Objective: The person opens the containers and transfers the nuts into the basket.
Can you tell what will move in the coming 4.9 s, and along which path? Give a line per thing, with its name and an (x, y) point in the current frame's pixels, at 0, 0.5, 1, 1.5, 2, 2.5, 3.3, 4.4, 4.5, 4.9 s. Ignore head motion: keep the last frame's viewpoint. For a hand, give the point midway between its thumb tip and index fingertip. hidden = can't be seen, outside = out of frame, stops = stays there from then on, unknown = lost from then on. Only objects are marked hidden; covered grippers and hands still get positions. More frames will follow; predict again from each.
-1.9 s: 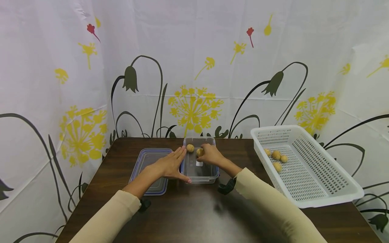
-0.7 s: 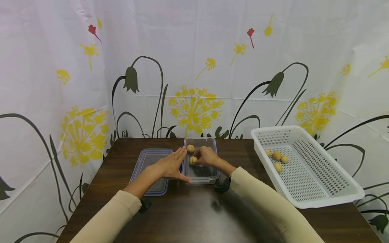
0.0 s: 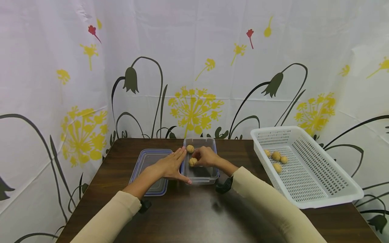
tan walnut: (193, 162) (195, 162) (201, 162) (215, 159) (231, 153) (250, 147) (273, 150) (274, 159) stops
right hand: (186, 161) (188, 162) (194, 160) (208, 158) (224, 152) (242, 147) (265, 150) (263, 150) (262, 148) (251, 140)

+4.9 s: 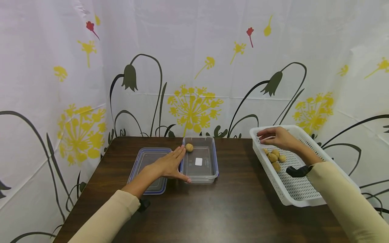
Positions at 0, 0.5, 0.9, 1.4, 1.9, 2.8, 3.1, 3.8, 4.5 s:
tan walnut: (189, 147) (189, 147) (189, 147) (189, 147) (189, 147) (189, 151) (189, 154) (188, 164) (189, 167)
right hand: (250, 139) (231, 135) (213, 137) (197, 142) (189, 146) (184, 150) (184, 153) (182, 165) (183, 168)

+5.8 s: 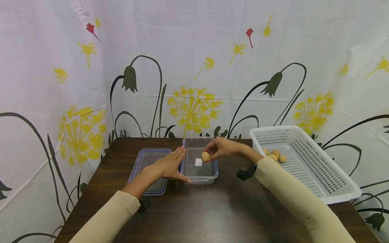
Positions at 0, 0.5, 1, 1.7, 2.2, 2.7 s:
tan walnut: (205, 157) (222, 153) (240, 148) (267, 145) (280, 152) (283, 160)
right hand: (198, 158) (214, 154) (232, 150) (259, 147) (271, 153) (274, 162)

